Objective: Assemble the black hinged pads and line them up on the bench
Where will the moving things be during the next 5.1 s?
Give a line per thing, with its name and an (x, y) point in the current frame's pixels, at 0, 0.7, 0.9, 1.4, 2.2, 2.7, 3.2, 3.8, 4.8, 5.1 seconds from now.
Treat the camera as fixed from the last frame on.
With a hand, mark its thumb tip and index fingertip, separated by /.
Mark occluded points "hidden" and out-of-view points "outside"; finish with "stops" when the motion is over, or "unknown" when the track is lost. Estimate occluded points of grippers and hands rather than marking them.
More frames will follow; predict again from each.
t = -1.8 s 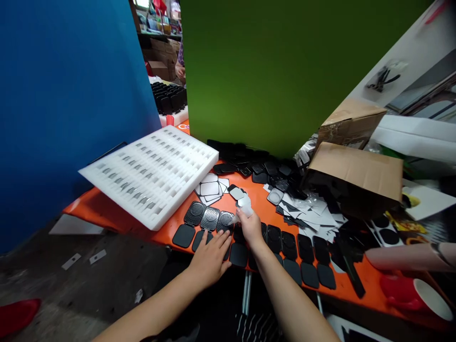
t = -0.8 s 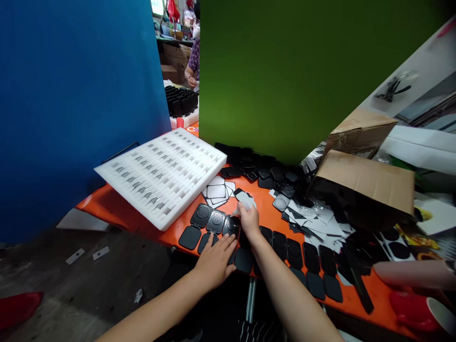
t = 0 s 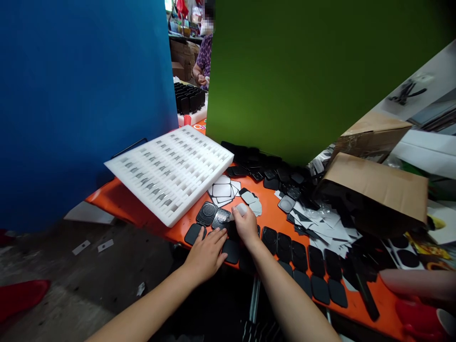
small white glue bottle: (241, 211) (234, 201) (234, 201) (225, 203) (220, 193) (268, 192) stops
thin silver ring: hidden hidden hidden hidden hidden hidden hidden (258, 214) (206, 211) (205, 211)
right hand: (236, 208)/(236, 213) (231, 196)/(231, 201) (231, 196)/(229, 202) (219, 200)/(220, 203) (216, 189)/(218, 192) (269, 186)/(264, 186) unknown

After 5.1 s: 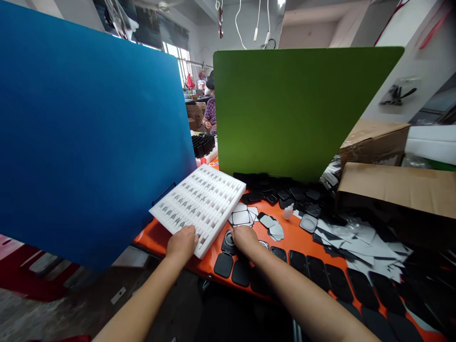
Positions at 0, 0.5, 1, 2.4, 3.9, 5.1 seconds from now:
thin silver ring: hidden (216, 253) (248, 241) stops
left hand: (197, 235)/(194, 236) (206, 254)/(207, 255) (191, 231)/(188, 234) (193, 229)/(190, 229) (189, 220)/(183, 218) (216, 230)/(213, 225)
right hand: (234, 232)/(234, 237) (225, 247)/(218, 245) (253, 233)/(249, 234) (269, 242)/(264, 241) (281, 246)/(280, 251) (306, 252)/(301, 250)

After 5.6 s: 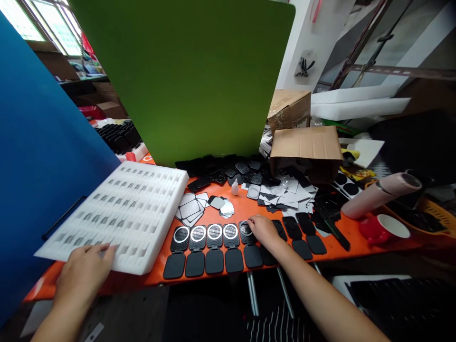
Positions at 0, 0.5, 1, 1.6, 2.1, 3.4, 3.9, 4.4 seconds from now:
thin silver ring: hidden (210, 249) (262, 225) stops
thin silver ring: hidden hidden hidden hidden hidden (254, 218) (276, 225) (276, 225)
left hand: (114, 243)/(108, 247) (194, 249)/(194, 250) (121, 245)/(114, 247) (118, 249)/(111, 250) (115, 248)/(113, 250) (99, 250)/(97, 247) unknown
right hand: (249, 220)/(249, 223) (228, 244)/(222, 238) (268, 218)/(266, 219) (267, 217)/(265, 218) (268, 222)/(267, 221) (260, 218)/(258, 215) (280, 218)/(277, 220) (279, 219)/(275, 219)

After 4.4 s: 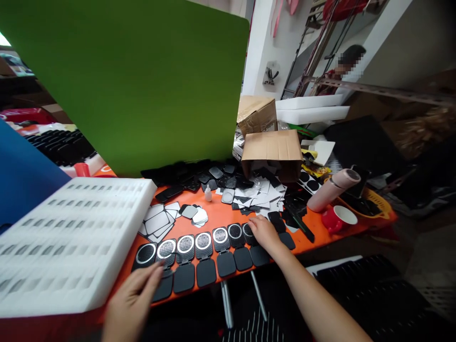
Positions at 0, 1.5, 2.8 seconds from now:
thin silver ring: (165, 262) (262, 225) (264, 223)
left hand: (157, 273)/(159, 266) (46, 274)/(42, 274) (130, 286)/(127, 286)
right hand: (250, 222)/(247, 223) (269, 220)/(268, 218) (218, 261)/(211, 255)

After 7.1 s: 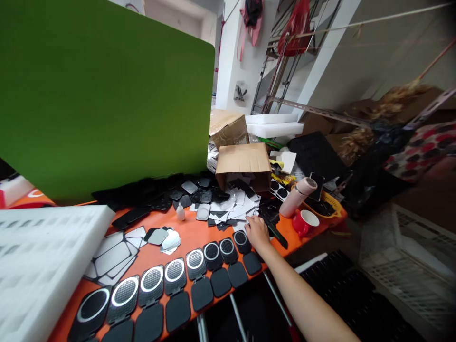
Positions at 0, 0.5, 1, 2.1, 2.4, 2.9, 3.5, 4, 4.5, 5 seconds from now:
black adhesive cover with embossed circle: hidden (227, 233) (209, 318) (239, 266) (226, 256) (214, 257) stops
black adhesive cover with embossed circle: hidden (245, 232) (206, 289) (223, 302) (229, 282) (227, 279) stops
white backing paper: hidden hidden hidden (229, 311) (234, 298) stops
right hand: (249, 226)/(247, 219) (252, 223)/(248, 222) (216, 285)/(211, 280) (257, 265)/(249, 258) (237, 253)/(235, 251) (220, 255)/(222, 256) (220, 254)/(221, 256) (220, 254)/(221, 256) (219, 254)/(220, 256) (215, 249)/(220, 244)

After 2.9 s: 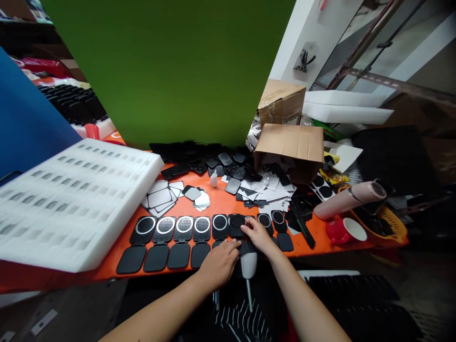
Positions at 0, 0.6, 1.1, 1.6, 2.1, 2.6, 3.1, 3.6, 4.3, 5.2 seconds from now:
black adhesive cover with embossed circle: (246, 248) (246, 247) (246, 247) (246, 248) (246, 248) (242, 242) (239, 250) (271, 223) (243, 245) (253, 226)
white backing paper: (248, 263) (248, 262) (248, 263) (248, 263) (248, 264) (237, 222) (228, 245) (194, 208) (169, 194) (169, 194)
left hand: (237, 257)/(242, 254) (237, 257)/(242, 253) (237, 257)/(242, 254) (236, 257)/(241, 254) (236, 257)/(242, 254) (234, 238)/(234, 244) (236, 258)/(242, 255) (187, 218)/(192, 221) (229, 247)/(238, 253) (254, 267)/(262, 253)
right hand: (243, 226)/(244, 228) (243, 225)/(243, 228) (242, 225)/(243, 227) (242, 225)/(242, 227) (238, 220)/(244, 217) (256, 244)/(250, 237) (244, 256)/(234, 256) (284, 229)/(280, 228) (250, 249)/(247, 250) (259, 228)/(261, 231)

